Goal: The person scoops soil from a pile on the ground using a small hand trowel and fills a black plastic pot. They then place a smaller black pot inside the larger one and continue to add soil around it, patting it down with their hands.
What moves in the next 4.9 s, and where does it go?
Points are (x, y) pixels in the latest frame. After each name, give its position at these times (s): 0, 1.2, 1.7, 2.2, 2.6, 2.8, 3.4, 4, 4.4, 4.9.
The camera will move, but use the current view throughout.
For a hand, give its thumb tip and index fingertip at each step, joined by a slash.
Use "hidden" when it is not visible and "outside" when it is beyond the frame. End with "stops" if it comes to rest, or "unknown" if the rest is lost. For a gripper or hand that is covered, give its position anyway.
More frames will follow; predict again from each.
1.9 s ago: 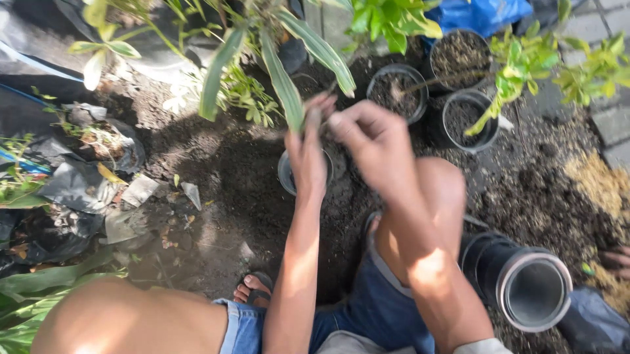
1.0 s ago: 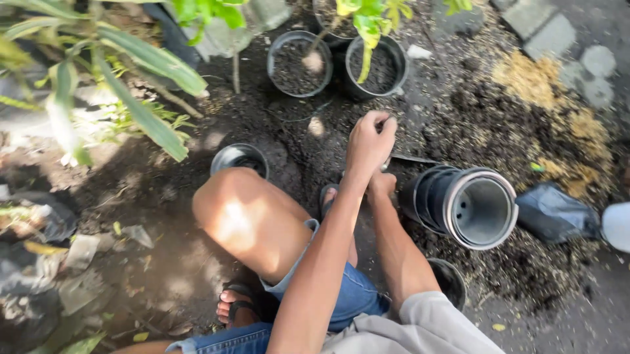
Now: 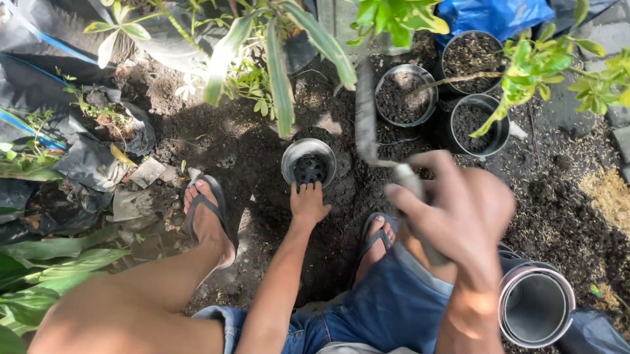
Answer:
small hand trowel: (377, 159) (345, 160) (336, 149) (335, 141) (331, 132) (334, 127) (331, 128) (335, 140) (342, 134) (339, 133)
empty black plastic pot with drainage holes: (308, 165) (278, 165) (273, 167) (275, 164) stops
left hand: (332, 206)/(318, 183) (305, 177)/(298, 172) (287, 169)/(284, 173) (292, 169)/(291, 167) (293, 174)/(293, 171) (293, 174)/(293, 171) (293, 175)/(294, 173) (293, 175)/(295, 172) (295, 177)/(297, 173) (295, 173)/(294, 167)
right hand: (391, 188)/(405, 171) (334, 175)/(349, 168) (323, 159)/(337, 154) (331, 165)/(335, 148) (325, 152)/(334, 138) (328, 146)/(336, 131) (314, 140)/(328, 132) (325, 164)/(333, 146) (334, 156)/(340, 136) (338, 145)/(340, 134)

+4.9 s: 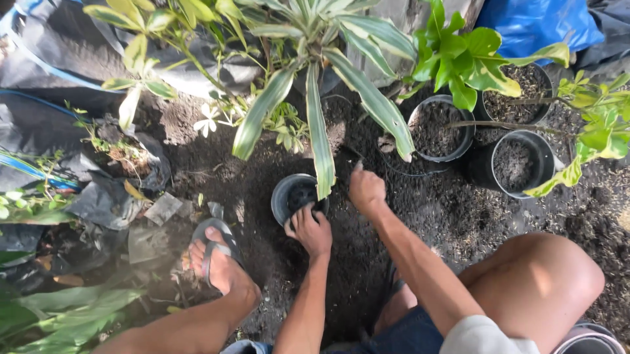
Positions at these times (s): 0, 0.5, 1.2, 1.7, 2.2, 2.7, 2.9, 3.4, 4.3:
small hand trowel: (358, 160) (355, 173) (358, 197) stops
long-stemmed leafy plant with root ball: (408, 90) (408, 90) (395, 128) (412, 108) (453, 133) (464, 116) (424, 125) (412, 139) (210, 183)
left hand: (316, 214)/(315, 206) (314, 215)/(315, 204) (315, 214)/(315, 203) (319, 207)/(315, 196) (348, 192)/(333, 169) (347, 168)/(348, 172) (351, 191)/(364, 187) (313, 185)/(334, 175) (222, 279)/(233, 261)
right hand: (359, 179)/(361, 166) (347, 190)/(362, 189) (370, 132)/(378, 121) (385, 117)/(397, 123) (423, 129)/(429, 120) (428, 140)/(433, 156) (407, 149)/(423, 155) (394, 181)/(389, 188) (222, 228)/(233, 217)

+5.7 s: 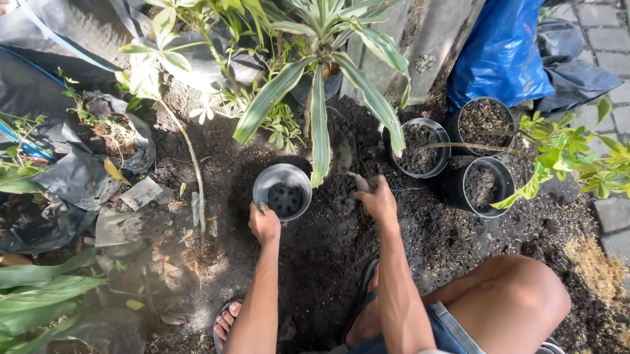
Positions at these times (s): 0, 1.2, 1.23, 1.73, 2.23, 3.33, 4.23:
small hand trowel: (350, 173) (355, 172) (360, 172) (359, 167) (359, 163) (356, 170) (365, 136)
empty black plastic pot with drainage holes: (282, 192) (268, 192) (269, 192) (272, 190) (270, 188) (269, 185) (268, 190)
left hand: (261, 204)/(258, 200) (254, 210)/(240, 206) (255, 210)/(241, 205) (260, 211)/(242, 202) (262, 208)/(243, 201) (261, 212)/(240, 206) (251, 210)/(241, 208)
right hand: (355, 193)/(369, 182) (357, 209)/(373, 196) (363, 204)/(374, 193) (382, 157)/(387, 150) (377, 168)/(384, 169) (349, 185)/(362, 185) (369, 163)/(378, 158)

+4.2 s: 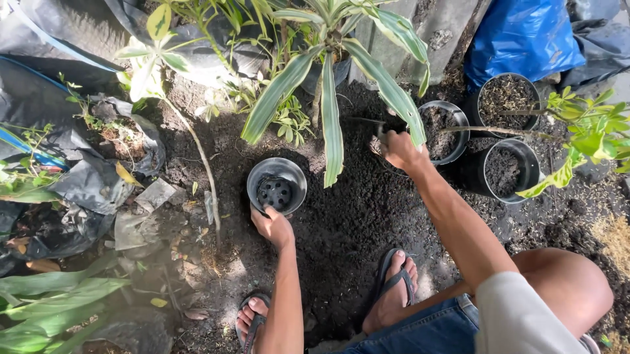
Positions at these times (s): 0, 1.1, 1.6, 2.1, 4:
small hand trowel: (375, 124) (369, 171) (358, 164) (359, 160) (360, 129)
left hand: (262, 207)/(251, 205) (275, 209)/(256, 207) stops
right hand: (380, 152)/(390, 146) (369, 184)/(377, 187) (350, 175)/(360, 179) (354, 168)/(361, 174) (374, 118)/(379, 122)

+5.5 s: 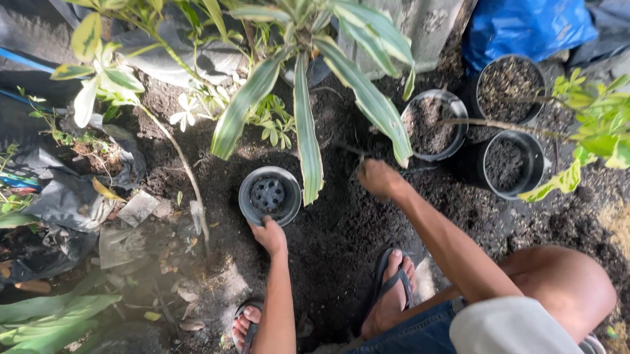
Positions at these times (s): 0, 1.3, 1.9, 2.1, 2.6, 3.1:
small hand trowel: (357, 152) (361, 143) (364, 172) (359, 116) (363, 125) (369, 154)
right hand: (360, 176)/(368, 181) (367, 157)/(372, 155) (375, 176)/(376, 169) (365, 139)/(369, 137) (361, 138)/(371, 146) (372, 164)/(388, 172)

